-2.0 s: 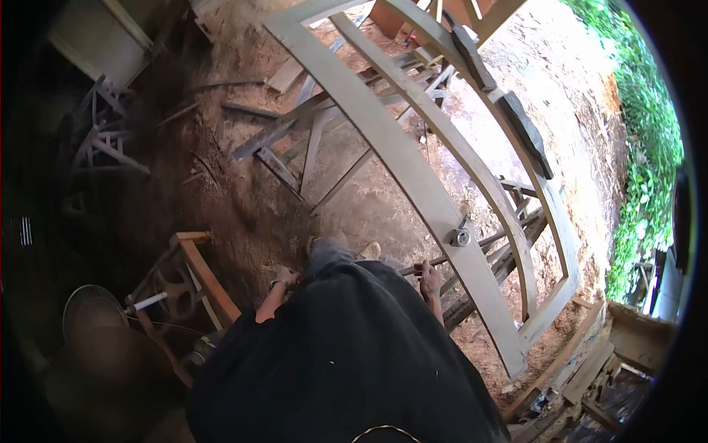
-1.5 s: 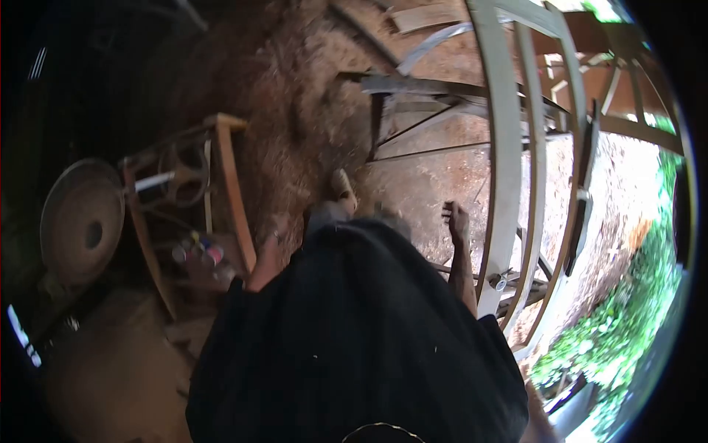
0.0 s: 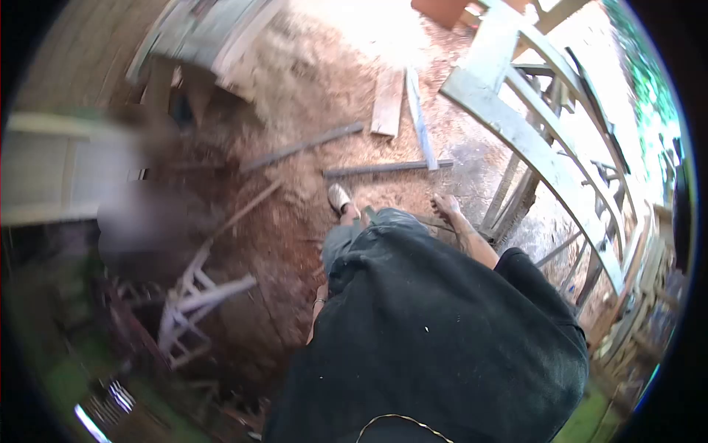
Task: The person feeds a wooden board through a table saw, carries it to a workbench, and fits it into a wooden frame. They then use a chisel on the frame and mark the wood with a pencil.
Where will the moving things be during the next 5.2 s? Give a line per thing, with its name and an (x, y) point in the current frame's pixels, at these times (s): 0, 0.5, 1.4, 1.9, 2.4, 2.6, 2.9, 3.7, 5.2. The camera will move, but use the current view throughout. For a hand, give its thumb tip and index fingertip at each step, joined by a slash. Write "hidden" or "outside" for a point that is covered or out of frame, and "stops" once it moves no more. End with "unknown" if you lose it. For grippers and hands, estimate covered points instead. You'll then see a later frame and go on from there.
left hand: (329, 277)/(333, 280) (249, 106)/(251, 112) outside outside outside outside (557, 15)/(551, 16) (580, 72)/(580, 76) (598, 91)/(596, 93)
right hand: (432, 192)/(429, 200) (393, 185)/(401, 191) (466, 10)/(463, 12) (495, 21)/(491, 23) (528, 22)/(526, 24) (558, 21)/(556, 22) (593, 37)/(594, 39) (556, 109)/(554, 110) (574, 42)/(570, 43)

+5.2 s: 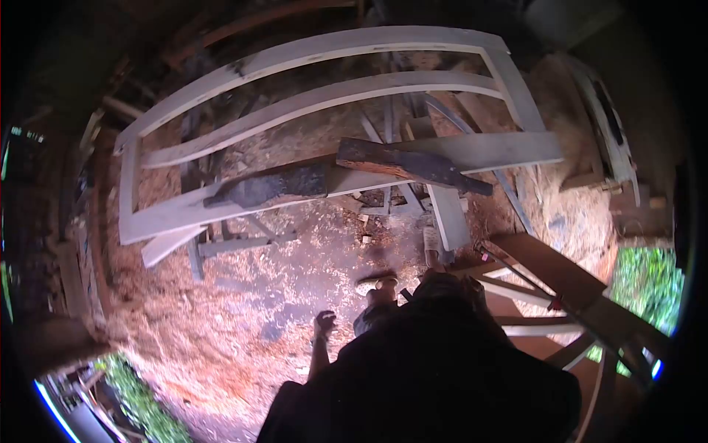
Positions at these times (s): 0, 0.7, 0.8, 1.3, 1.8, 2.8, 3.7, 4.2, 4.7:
left hand: (333, 314)/(332, 310) (423, 269)/(423, 268) (415, 264)/(416, 261) (425, 257)/(422, 260) (538, 215)/(536, 219) (572, 82)/(566, 82) (584, 111)/(583, 112) (592, 131)/(588, 134) (582, 119)/(578, 120)
right hand: (460, 286)/(462, 279) (550, 211)/(541, 216) (551, 209)/(542, 213) (570, 216)/(560, 223) (588, 176)/(583, 181) (568, 51)/(566, 58) (533, 31)/(530, 37) (542, 43)/(544, 50) (549, 52)/(549, 58)

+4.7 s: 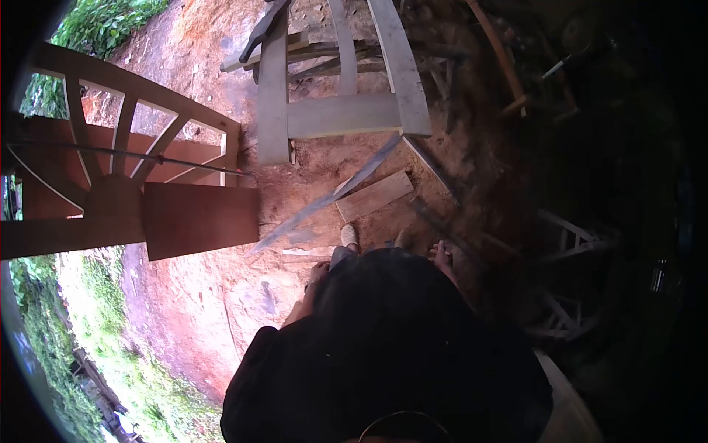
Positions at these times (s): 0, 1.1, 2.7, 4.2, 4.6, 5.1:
yellow pencil: hidden (451, 133) (437, 139) stops
curved wooden slat: (344, 39) (344, 39) (348, 80) (352, 84) (351, 71) (347, 36)
left hand: (328, 261)/(329, 259) (324, 141)/(323, 141) (343, 92)/(342, 101) (348, 96)/(332, 107) (355, 90)/(350, 97) (356, 90)/(349, 94)
right hand: (441, 239)/(433, 245) (445, 127)/(437, 136) (435, 129)/(422, 130) (435, 128)/(422, 129) (436, 132)/(424, 136) (432, 126)/(432, 138)

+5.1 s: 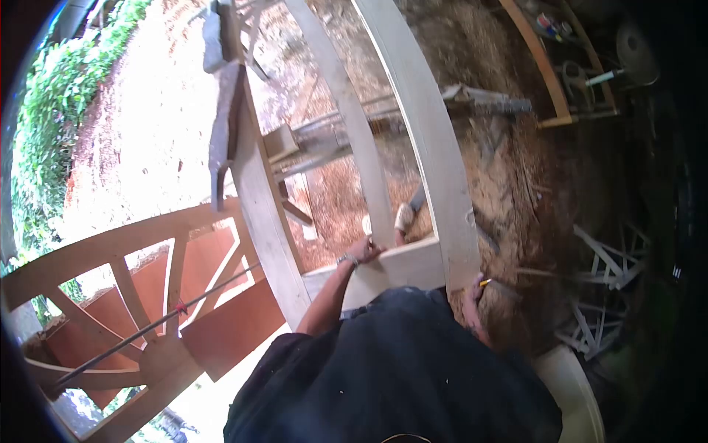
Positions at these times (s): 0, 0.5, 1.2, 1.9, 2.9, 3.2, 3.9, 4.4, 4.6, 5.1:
yellow pencil: (483, 284) (473, 287) (479, 289) (477, 288) (396, 248) stops
curved wooden slat: (350, 105) (329, 65) (324, 67) (357, 146) (365, 177) (366, 178) (367, 180) (367, 179) (370, 184) (372, 187)
left hand: (386, 248)/(376, 239) (383, 248)/(378, 249) (384, 249)/(379, 250) (384, 251)/(378, 246) (383, 251)/(382, 256) (385, 253)/(384, 255) (384, 252)/(386, 252) (386, 249)/(386, 257) (385, 250)/(387, 259) (380, 251)/(385, 244)
right hand: (480, 273)/(479, 272) (464, 286)/(477, 279) (466, 297)/(484, 282) (472, 281)/(476, 280) (397, 268)/(401, 247) (392, 266)/(405, 247) stops

